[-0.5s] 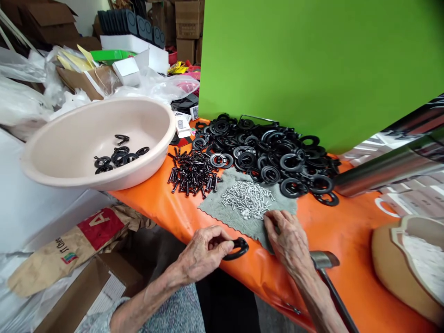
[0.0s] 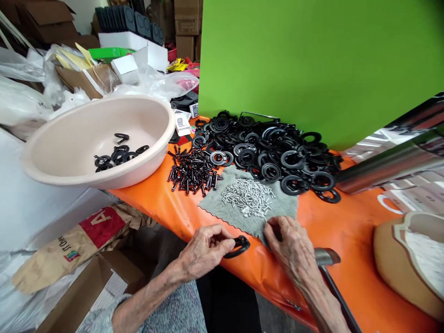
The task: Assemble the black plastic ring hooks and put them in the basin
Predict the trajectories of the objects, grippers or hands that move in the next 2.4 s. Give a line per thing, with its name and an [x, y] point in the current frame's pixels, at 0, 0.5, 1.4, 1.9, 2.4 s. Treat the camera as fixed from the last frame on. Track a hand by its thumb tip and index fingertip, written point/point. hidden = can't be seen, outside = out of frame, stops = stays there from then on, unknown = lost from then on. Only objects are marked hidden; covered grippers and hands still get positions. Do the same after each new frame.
black plastic ring: [237, 247] [233, 247] [230, 249] [231, 255] [222, 254]
black plastic hook pin: [233, 242] [230, 241] [227, 242] [225, 247] [223, 249]
small silver rivet: hidden hidden [253, 239] [242, 252] hidden
left hand: [236, 243]/[235, 247] [235, 242]/[234, 244] [234, 244]/[230, 245] [229, 248]/[232, 250] [225, 249]/[231, 253]
right hand: [266, 223]/[267, 227] [250, 252]/[245, 231] [258, 243]/[256, 250] [244, 254]/[246, 264] [237, 259]/[234, 239]

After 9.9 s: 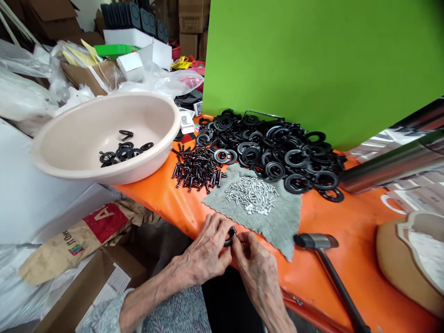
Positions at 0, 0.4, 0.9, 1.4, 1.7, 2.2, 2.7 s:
black plastic ring: [227, 236] [225, 233] [226, 234] [229, 242] [230, 244] [231, 248] [225, 256]
black plastic hook pin: hidden [225, 232] [227, 232] [227, 239] [228, 239] [227, 242] [227, 249]
small silver rivet: hidden hidden [254, 220] [253, 220] [250, 237] [240, 245] hidden
left hand: [229, 245]/[239, 231] [225, 233]/[229, 240] [222, 232]/[229, 238] [233, 240]/[228, 238] [234, 242]/[227, 241] [229, 244]/[228, 246] [225, 251]/[227, 255]
right hand: [235, 236]/[234, 245] [261, 228]/[257, 229] [246, 233]/[241, 227] [257, 222]/[254, 225] [255, 242]/[256, 251] [243, 247]/[245, 258] unknown

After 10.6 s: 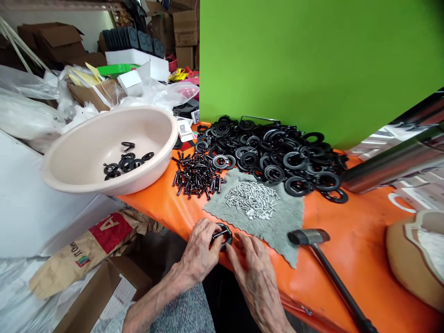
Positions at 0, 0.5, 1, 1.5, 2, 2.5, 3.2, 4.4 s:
black plastic ring: [222, 237] [209, 227] [222, 246] [230, 276] [233, 283] [233, 285] [257, 299] [238, 246]
black plastic hook pin: [219, 234] [204, 222] [216, 241] [222, 267] [225, 274] [226, 274] [218, 266] [262, 260]
left hand: [220, 235]/[223, 236] [207, 222]/[208, 224] [223, 241]/[221, 243] [227, 271]/[230, 273] [224, 280]/[234, 283] [223, 280]/[234, 281] [216, 266]/[221, 273] [248, 263]/[242, 234]
right hand: [231, 248]/[233, 237] [224, 242]/[218, 248] unknown

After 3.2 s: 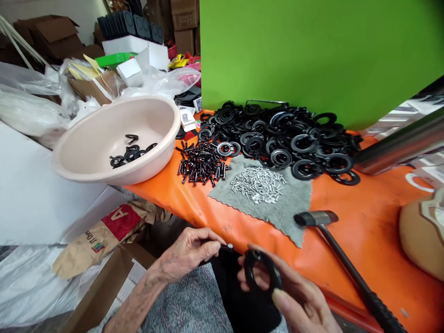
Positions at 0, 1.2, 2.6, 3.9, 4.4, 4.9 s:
hammer with black handle: [335, 248] [335, 248] [335, 248] hidden hidden [345, 240]
black plastic ring: [262, 274] [243, 228] [244, 230] [243, 229] [242, 228] [244, 233]
black plastic hook pin: [223, 245] [267, 240] [245, 226] [244, 226] [244, 226] [241, 226]
left hand: [222, 244]/[227, 251] [253, 243]/[247, 217] [245, 227]/[252, 229] [240, 225]/[250, 233] [241, 226]/[247, 234] [239, 227]/[240, 231]
right hand: [269, 276]/[253, 247] [274, 245]/[273, 243] [260, 230]/[255, 231] unknown

